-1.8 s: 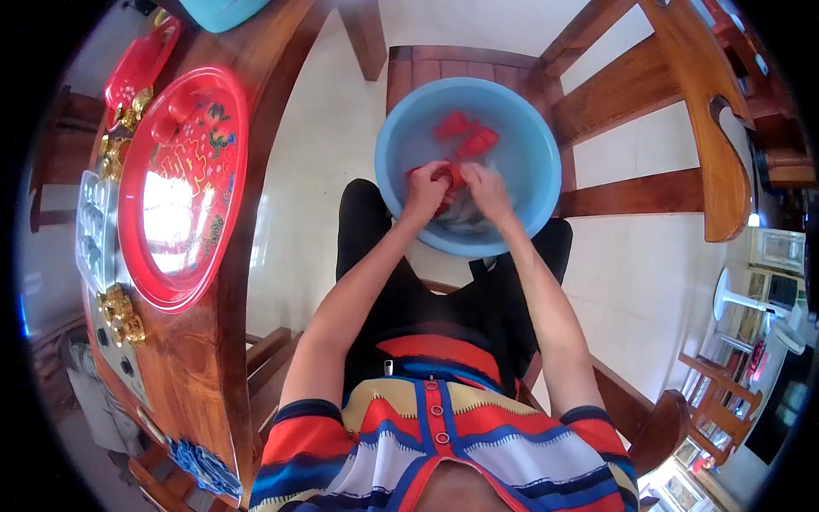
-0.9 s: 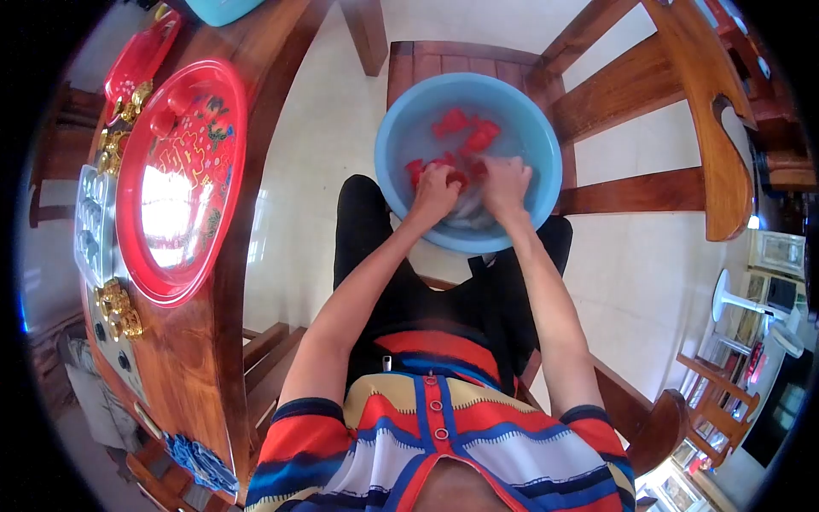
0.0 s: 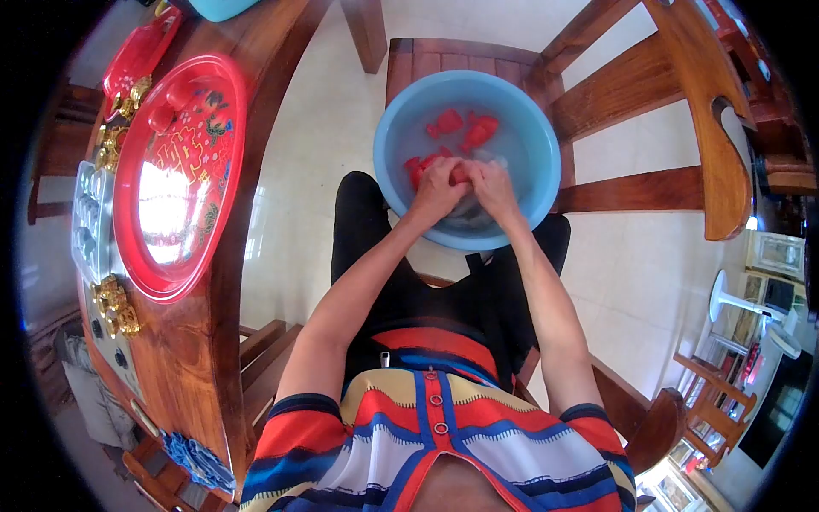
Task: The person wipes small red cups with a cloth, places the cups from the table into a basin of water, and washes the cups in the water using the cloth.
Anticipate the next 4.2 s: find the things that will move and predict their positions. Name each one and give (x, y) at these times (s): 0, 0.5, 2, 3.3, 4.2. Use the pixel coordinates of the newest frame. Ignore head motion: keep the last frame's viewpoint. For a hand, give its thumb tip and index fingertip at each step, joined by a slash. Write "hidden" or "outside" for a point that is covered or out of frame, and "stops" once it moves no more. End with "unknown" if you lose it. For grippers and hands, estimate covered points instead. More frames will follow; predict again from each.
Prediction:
small red cup: (458, 174) (420, 154) (470, 175) (188, 96) hidden
left hand: (467, 182)/(462, 161) (431, 144)/(425, 146) (474, 187)/(470, 163) (213, 98)/(202, 70) (215, 73)/(186, 74)

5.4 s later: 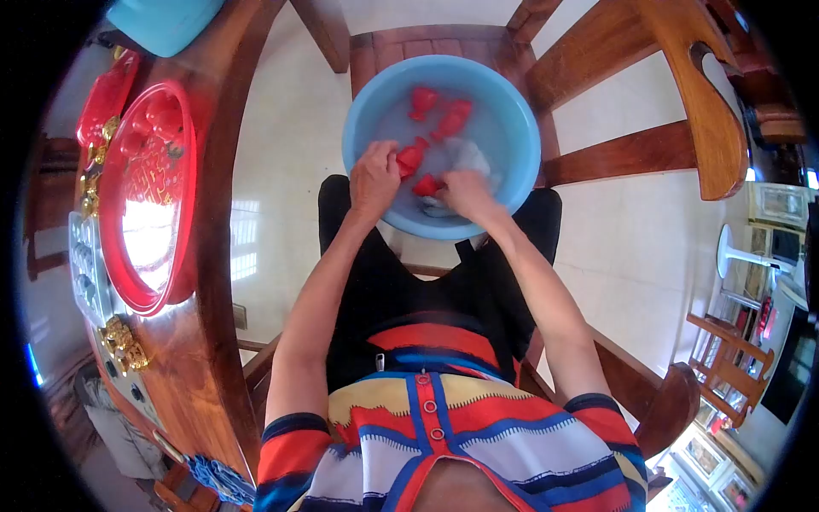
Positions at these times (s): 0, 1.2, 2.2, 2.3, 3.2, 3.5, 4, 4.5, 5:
small red cup: (427, 187) (439, 187) (419, 167) (420, 168) (427, 174) (431, 180) (423, 166) (442, 170) (440, 169)
pale grey cloth: (466, 161) (473, 162) (453, 176) (449, 177) (451, 184) (447, 179) (438, 179) (461, 192) (460, 192)
left hand: (393, 153)/(393, 146) (408, 166)/(407, 159) (431, 179)/(412, 150) (431, 182)/(412, 154) (439, 187)/(422, 158) (437, 194)/(431, 163) (411, 138)/(419, 159) (436, 150)/(435, 157) (438, 153)/(431, 165)
right hand: (441, 196)/(445, 189) (444, 206)/(453, 196) (464, 144)/(472, 137) (456, 157)/(460, 147) (447, 162)/(453, 154) (440, 179)/(443, 163) (432, 180)/(438, 140) (454, 165)/(443, 148) (450, 171)/(445, 150)

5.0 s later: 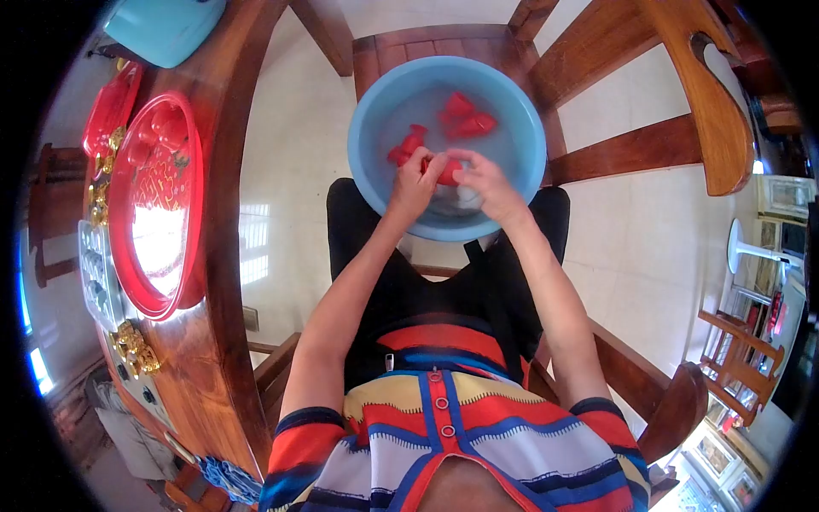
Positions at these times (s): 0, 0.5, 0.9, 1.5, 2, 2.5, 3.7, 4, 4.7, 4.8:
pale grey cloth: (466, 193) (460, 186) (455, 174) (468, 175) (455, 171) (453, 170) (464, 174) (459, 176) stops
left hand: (442, 155)/(437, 167) (436, 151)/(445, 172) (423, 143)/(431, 163) (449, 165)/(442, 167) (440, 153)/(444, 172) (429, 151)/(439, 169) (454, 190)/(443, 165) (453, 206)/(448, 197) (447, 198)/(437, 162) (442, 199)/(428, 163)

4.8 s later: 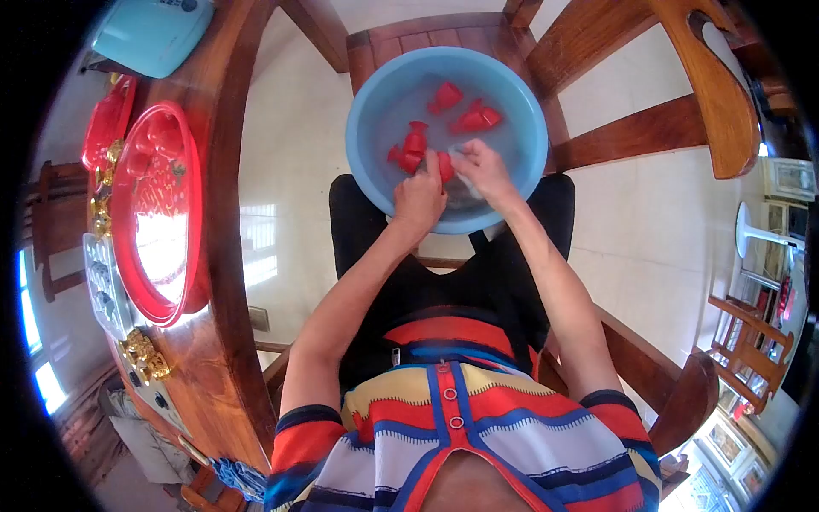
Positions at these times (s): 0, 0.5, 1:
left hand: (444, 190)/(429, 155) (466, 190)/(446, 156) (458, 189)/(451, 162)

